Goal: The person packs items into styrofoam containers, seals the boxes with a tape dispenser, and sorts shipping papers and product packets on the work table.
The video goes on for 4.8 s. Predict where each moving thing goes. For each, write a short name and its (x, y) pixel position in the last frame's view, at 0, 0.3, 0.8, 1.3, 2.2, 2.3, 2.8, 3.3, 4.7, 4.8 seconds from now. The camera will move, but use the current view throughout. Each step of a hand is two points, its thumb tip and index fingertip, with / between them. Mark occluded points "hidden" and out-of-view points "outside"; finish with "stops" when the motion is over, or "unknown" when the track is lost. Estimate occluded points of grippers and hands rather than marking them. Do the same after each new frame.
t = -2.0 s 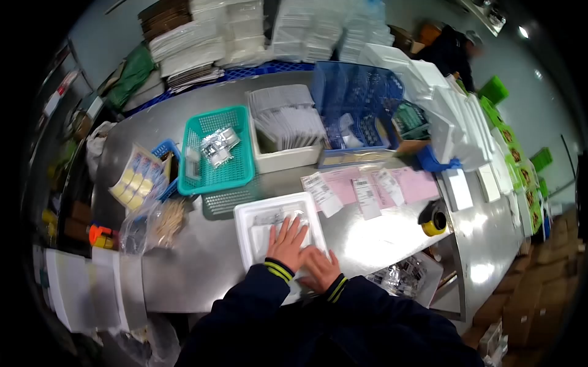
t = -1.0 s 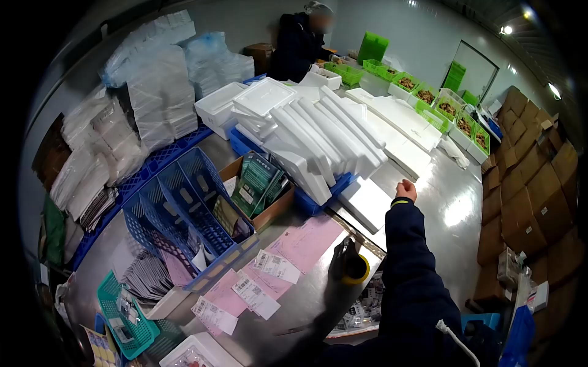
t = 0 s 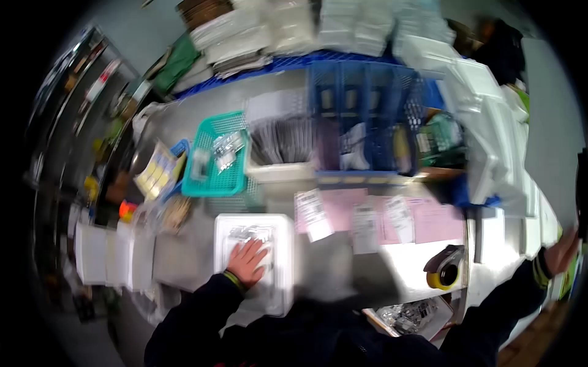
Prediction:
white styrofoam box: (254, 263) (247, 268) (251, 278) (263, 274) (268, 270) (265, 271) (267, 269) (265, 268) (282, 282) (282, 283)
white styrofoam lid: hidden (309, 216) (245, 273) (260, 271) (261, 269) (259, 271) (260, 266) (261, 264) (284, 287) (284, 287)
black tape dispenser with yellow roll: (445, 269) (445, 269) (445, 269) (445, 269) (448, 266) (447, 263) (335, 231) (313, 230) (308, 351) (305, 351)
left hand: (260, 270)/(264, 252) (240, 253)/(232, 237) (271, 214)/(265, 196) (296, 210)/(289, 209) (274, 199)/(274, 188) (269, 200)/(268, 191) (276, 201)/(274, 197) (279, 201)/(278, 190) (292, 290)/(291, 272) (293, 293)/(294, 274)
right hand: (554, 214)/(557, 208) (378, 277)/(377, 262) (280, 320)/(292, 306) (280, 308)/(296, 297) (428, 267)/(444, 270) (428, 264)/(440, 269) (356, 229)/(341, 236) (332, 223)/(320, 226) (310, 353)/(303, 345) (307, 354)/(301, 346)

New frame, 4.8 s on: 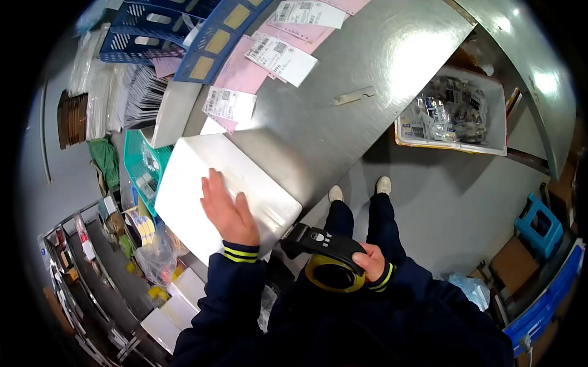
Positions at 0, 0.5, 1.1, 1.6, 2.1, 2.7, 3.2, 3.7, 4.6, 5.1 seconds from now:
white styrofoam box: (231, 195) (239, 204) (217, 224) (233, 222) (232, 224) (226, 224) (223, 232) (226, 236) (223, 242) (231, 231)
white styrofoam lid: (222, 200) (233, 212) (208, 225) (227, 224) (224, 225) (213, 223) (215, 236) (220, 238) (217, 246) (222, 236)
black tape dispenser with yellow roll: (329, 261) (309, 271) (246, 188) (319, 267) (300, 279) (271, 260) (217, 188) (256, 219) (293, 288) (294, 293)
left hand: (244, 194)/(217, 174) (172, 149)/(172, 150) (232, 202)/(210, 186) (233, 208)/(224, 192) (266, 230)/(273, 220) (178, 218)/(178, 215) (201, 194)/(186, 184) (203, 201)/(194, 187) (226, 218)/(236, 209) (186, 161)/(184, 145)
right hand: (355, 255)/(340, 248) (345, 267)/(329, 255) (269, 138)/(260, 150) (342, 248)/(324, 243) (320, 277)/(309, 267) (310, 225)/(293, 226) (225, 148)/(222, 156) (272, 178)/(262, 185) (321, 292)/(313, 284) (318, 293)/(308, 282)

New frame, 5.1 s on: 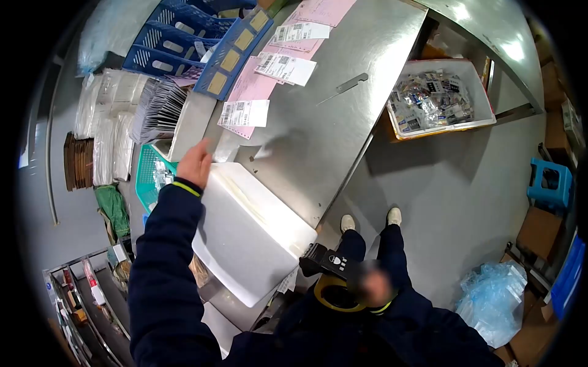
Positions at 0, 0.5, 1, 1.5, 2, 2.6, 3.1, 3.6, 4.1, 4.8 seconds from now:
white styrofoam box: (255, 229) (252, 244) (258, 217) (264, 218) (259, 230) (245, 232) (243, 222) (229, 228) (228, 245) (217, 263)
white styrofoam lid: (246, 237) (241, 243) (251, 218) (260, 219) (253, 235) (234, 237) (228, 226) (211, 227) (211, 254) (193, 280)
black tape dispenser with yellow roll: (336, 280) (332, 230) (295, 180) (357, 279) (323, 281) (393, 144) (395, 12) (388, 21) stops
left hand: (207, 156)/(206, 141) (190, 239)/(189, 240) (233, 162)/(226, 144) (237, 161)/(241, 136) (267, 167)/(265, 162) (301, 263)/(275, 227) (287, 258)/(265, 225) (247, 225)/(226, 216) (210, 269)/(190, 274) (226, 332)/(209, 318)
right hand: (361, 281)/(348, 275) (360, 211)/(342, 217) (311, 144)/(303, 157) (382, 269)/(368, 269) (321, 275)/(330, 273) (400, 171)/(407, 150) (363, 33)/(359, 15) (260, 178)/(264, 175) (273, 174)/(271, 153) (278, 214)/(271, 194)

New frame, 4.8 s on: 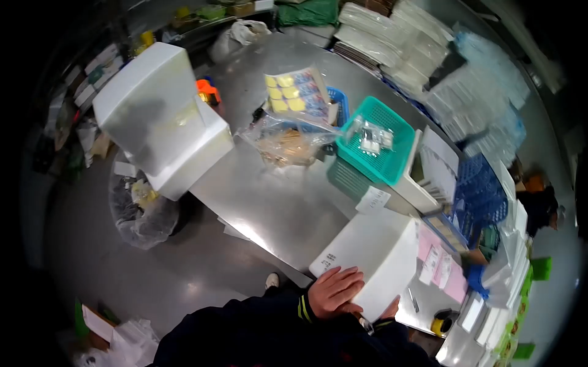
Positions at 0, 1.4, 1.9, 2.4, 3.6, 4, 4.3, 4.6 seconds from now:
white styrofoam box: (367, 261) (232, 189) stops
white styrofoam lid: (386, 268) (228, 179) stops
left hand: (362, 305)/(361, 282) (259, 282)/(262, 283) (361, 306)/(362, 307) (392, 325)/(391, 325) (395, 293)/(393, 294) (399, 293)/(397, 293) (385, 289)/(384, 289) (396, 274)/(393, 270)
right hand: (377, 291)/(382, 281) (361, 272)/(355, 273) unknown

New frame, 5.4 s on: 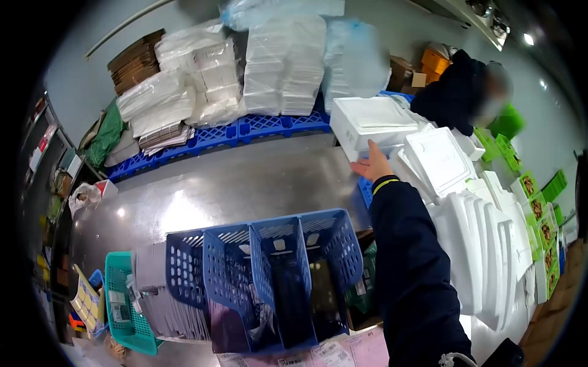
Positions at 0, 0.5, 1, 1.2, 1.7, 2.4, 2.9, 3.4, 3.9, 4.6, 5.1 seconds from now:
white styrofoam box with paper liner: hidden hidden (347, 86) (334, 85) outside outside outside outside outside stops
white shipping label: (331, 354) (331, 354) (331, 354) (331, 354) (331, 354) (331, 354) (331, 354) (331, 354) (331, 354) (331, 354) (344, 346)

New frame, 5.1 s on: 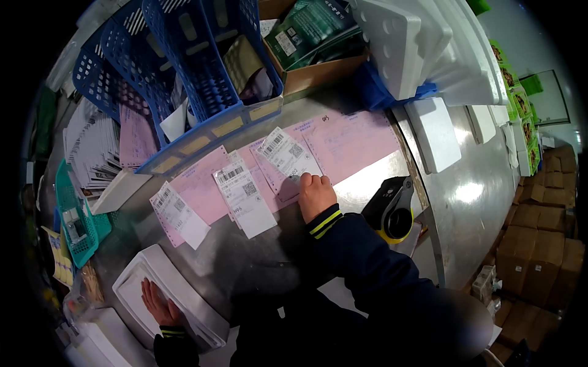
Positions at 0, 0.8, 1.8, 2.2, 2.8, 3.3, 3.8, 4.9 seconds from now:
white shipping label: (288, 156) (263, 225) (259, 234) (241, 246) (194, 357) outside stops
pink order slip: (297, 158) (282, 176) (282, 198) (246, 199) (254, 206) stops
left hand: (168, 298)/(149, 282) (254, 212)/(258, 203) (249, 215)/(253, 207) (230, 234)/(233, 223) (197, 347)/(200, 341) outside outside outside
right hand: (306, 191)/(307, 185) (280, 230)/(277, 215) (242, 194)/(244, 191) (239, 174)/(236, 167) (204, 348)/(199, 345) outside outside outside

